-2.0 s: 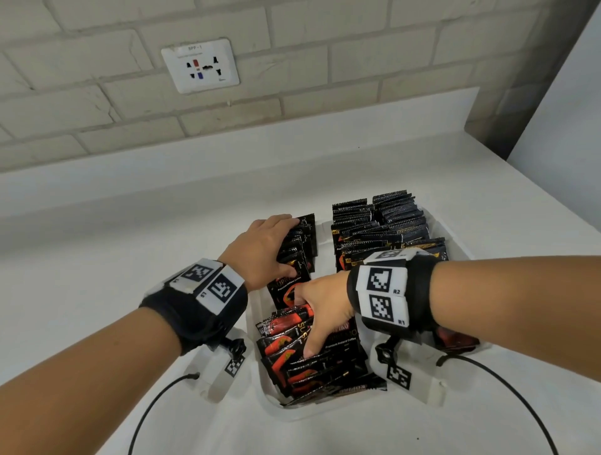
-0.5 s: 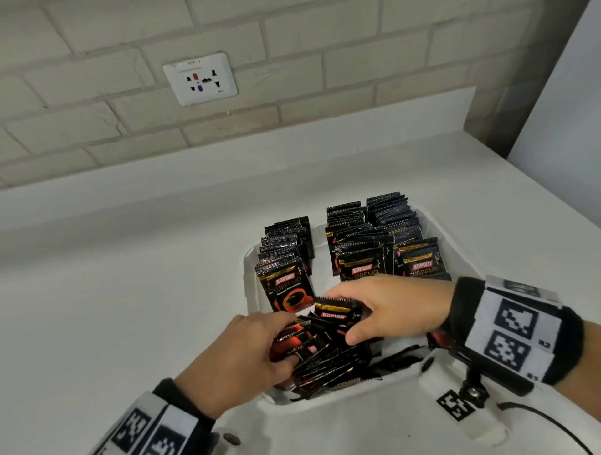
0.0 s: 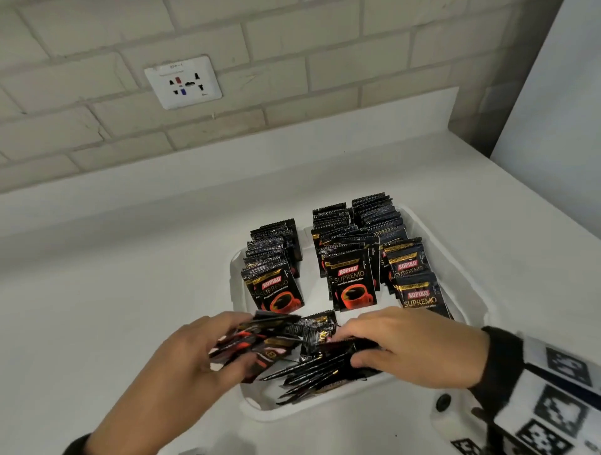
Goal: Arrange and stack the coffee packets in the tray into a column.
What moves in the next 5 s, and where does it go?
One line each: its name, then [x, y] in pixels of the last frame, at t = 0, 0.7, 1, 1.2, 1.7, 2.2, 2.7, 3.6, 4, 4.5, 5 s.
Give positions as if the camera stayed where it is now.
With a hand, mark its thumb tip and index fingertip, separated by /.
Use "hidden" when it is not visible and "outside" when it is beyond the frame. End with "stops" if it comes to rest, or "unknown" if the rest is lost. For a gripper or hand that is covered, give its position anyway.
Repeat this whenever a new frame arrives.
bunch of black coffee packets: [257, 341] [197, 295] [249, 301] [290, 294] [309, 290] [306, 288] [323, 305] [300, 280] [306, 279] [186, 244] [169, 258]
few black Kopiko packets: hidden hidden hidden hidden [366, 276] [386, 265] [350, 261] [343, 279] [352, 285] [322, 241] [264, 297]
left hand: [269, 364]/[274, 317] [202, 309]/[207, 291] [263, 313]/[256, 286] [297, 295]/[291, 270] [329, 294]/[332, 277] [324, 293]/[329, 274] [345, 309]/[350, 285] [333, 293]/[336, 267] [334, 297]/[331, 269] [191, 246]/[201, 230] [170, 264]/[178, 242]
right hand: [338, 355]/[319, 336] [333, 407]/[298, 349] [348, 317]/[310, 287] [355, 290]/[337, 258] [357, 285]/[354, 265] [374, 266]/[374, 243] [340, 263]/[329, 242] [334, 290]/[349, 249] [340, 269]/[323, 224] [324, 233]/[322, 220] [265, 278]/[255, 273]

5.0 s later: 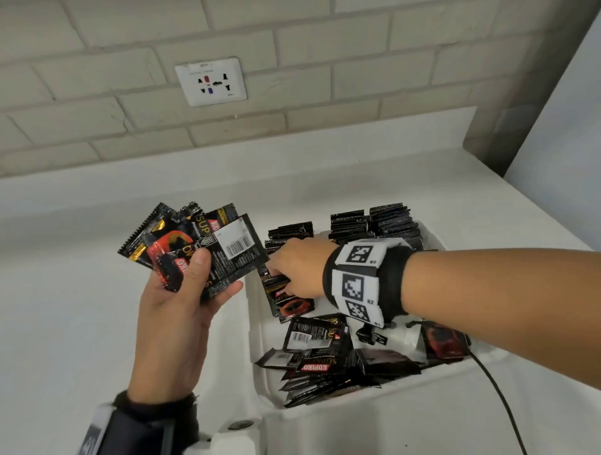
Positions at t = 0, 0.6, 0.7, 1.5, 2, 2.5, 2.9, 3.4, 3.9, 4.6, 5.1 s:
bunch of black coffee packets: [194, 250] [243, 257] [261, 258] [331, 287] [336, 283] [340, 269] [330, 244] [350, 273] [377, 277] [399, 292] [272, 247]
few black Kopiko packets: hidden hidden hidden [387, 276] [389, 284] [448, 255] [412, 293] [459, 240] [426, 214] [419, 249] [361, 242]
left hand: [202, 254]/[209, 234] [258, 256]/[256, 246] [274, 260]/[276, 246] [340, 276]/[335, 266] [353, 289]/[342, 261] [338, 264]/[331, 242] [355, 253]/[332, 218] [350, 265]/[329, 215] [378, 269]/[400, 276] [414, 280]/[436, 271] [281, 244]/[296, 232]
right hand: [282, 278]/[272, 273] [312, 213]/[290, 212] [314, 218]/[295, 210] [423, 279]/[399, 273] [412, 296]/[403, 237] [425, 262]/[419, 235] [402, 293]/[380, 274] [433, 248]/[412, 226] [402, 220]/[397, 201] [395, 247]/[413, 203] [343, 238]/[328, 222]

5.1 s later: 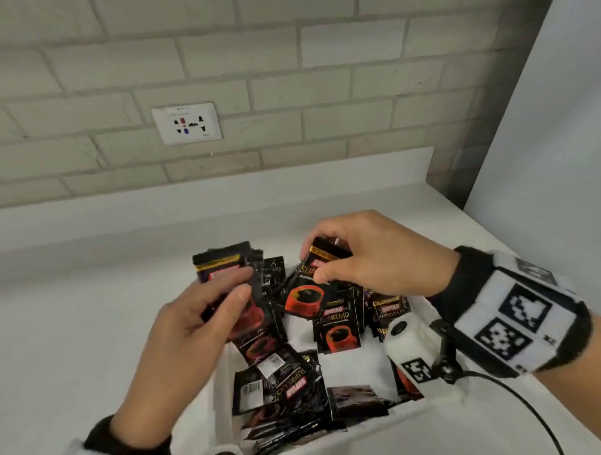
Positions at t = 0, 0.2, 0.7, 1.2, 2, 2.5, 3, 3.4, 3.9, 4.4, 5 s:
bunch of black coffee packets: [230, 286] [130, 279] [153, 287] [226, 272] [354, 287] [344, 320] [349, 351] stops
few black Kopiko packets: [315, 280] [269, 311] [255, 340] stops
small stack of black coffee packets: hidden hidden hidden hidden hidden hidden [289, 383] [289, 383] [296, 378] [296, 400] [288, 380]
left hand: [240, 283]/[254, 270] [155, 273]/[165, 255] [174, 294]/[185, 273] [249, 296]/[179, 220] [337, 295]/[341, 256] [346, 335]/[311, 266] [288, 353]/[292, 328] [301, 418]/[303, 346] [319, 403]/[308, 351] outside/[308, 353] [281, 394]/[306, 371]
right hand: [303, 275]/[288, 259] [259, 299]/[247, 290] [247, 310]/[220, 296] [250, 249]/[255, 242] [337, 277]/[315, 254] [340, 314]/[338, 306] [345, 296]/[340, 276] [357, 437]/[328, 380] [359, 451]/[325, 391] [355, 426]/[333, 397] [356, 420]/[334, 396]

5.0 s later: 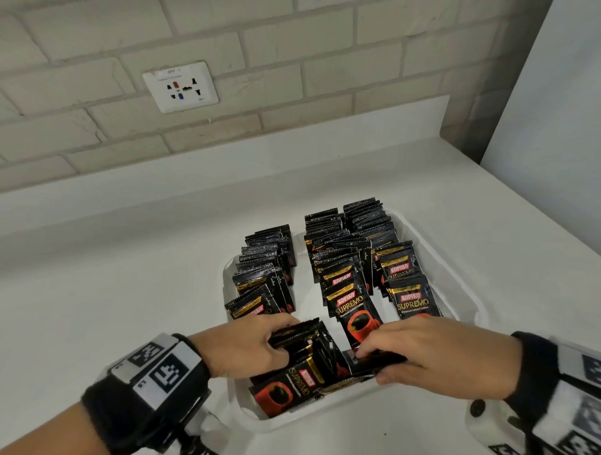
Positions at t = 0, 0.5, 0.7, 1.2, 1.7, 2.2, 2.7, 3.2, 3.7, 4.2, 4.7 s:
small stack of black coffee packets: [299, 338] [290, 331] [256, 289] [336, 254] [343, 269] [351, 259] [349, 278] [287, 277] [264, 314] [262, 303] [273, 302]
left hand: [292, 350]/[315, 329] [291, 334]/[309, 326] [274, 285]/[268, 274] [323, 249]/[330, 258] [337, 272]/[327, 247] [333, 259]/[349, 246] [355, 289]/[358, 268] [239, 300]/[225, 267] [253, 293]/[244, 285] [254, 305]/[229, 287] [269, 302]/[236, 277]
right hand: [363, 372]/[342, 351] [374, 381]/[343, 319] [383, 310]/[347, 264] [346, 255]/[350, 233] [361, 271]/[362, 219] [369, 244]/[357, 230] [337, 273]/[343, 202] [275, 275]/[251, 250] [257, 308]/[238, 290] [255, 299]/[245, 269] [280, 265]/[272, 233]

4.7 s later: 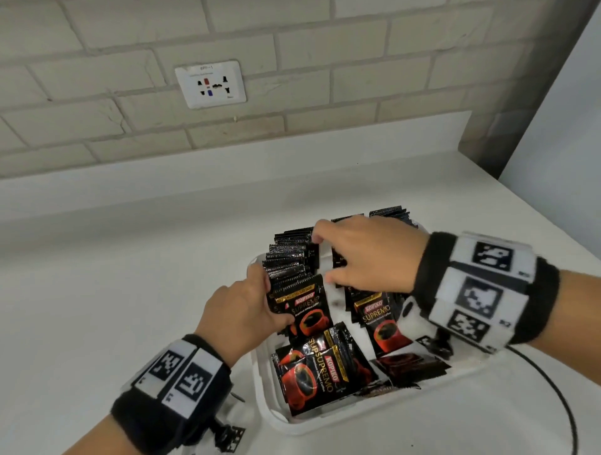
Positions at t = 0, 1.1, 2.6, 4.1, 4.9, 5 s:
single black Kopiko packet: hidden [410, 375] [463, 305] [509, 303] [464, 262] [448, 262]
handful of black and red coffee packets: hidden hidden [413, 366] [404, 354] [294, 259] [282, 270]
black packet with red cup: hidden hidden hidden hidden [324, 197] [306, 207]
left hand: [295, 305]/[265, 277] [368, 391]/[351, 329] [389, 354]/[386, 324] [391, 349]/[410, 309] [310, 258]/[311, 260] [290, 270]/[302, 264]
right hand: [315, 267]/[305, 235] [404, 395]/[366, 358] [460, 299]/[460, 284] [540, 311]/[509, 288] [474, 264]/[459, 251] [457, 267]/[448, 249]

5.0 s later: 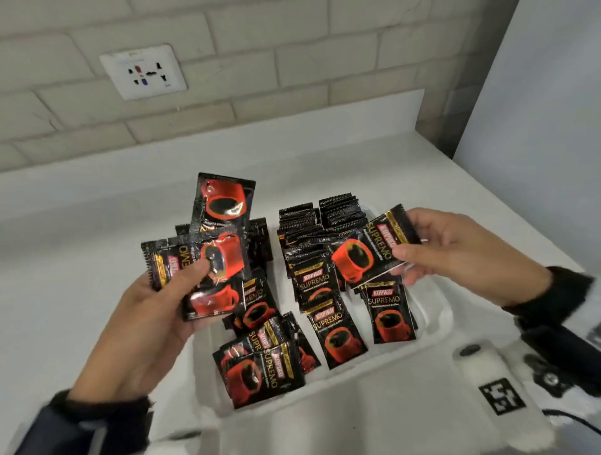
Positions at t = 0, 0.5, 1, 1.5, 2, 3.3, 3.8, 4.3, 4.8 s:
single black Kopiko packet: [374, 248] [275, 273] [228, 302] [247, 318] stops
handful of black and red coffee packets: [197, 270] [117, 244] [121, 250] [207, 247] [259, 244] [276, 221] [270, 199] [226, 226] [222, 262]
black packet with red cup: [224, 202] [123, 165] [136, 172] [227, 178] [338, 171] [302, 201] [289, 193] [271, 241] [246, 277]
left hand: [207, 269]/[227, 261] [127, 236]/[135, 216] [135, 242]/[147, 229] [220, 245]/[230, 232] [270, 252]/[258, 230] [246, 195]/[289, 193] [275, 206]/[261, 182] [244, 238]/[227, 205] [236, 267]/[224, 245]
right hand: [388, 251]/[377, 233] [274, 263]/[271, 254] [246, 286]/[240, 292] [254, 169]/[255, 186] [343, 159]/[334, 150] [304, 210]/[294, 208] [298, 199]/[308, 177] [260, 248]/[244, 212] [233, 275]/[227, 242]

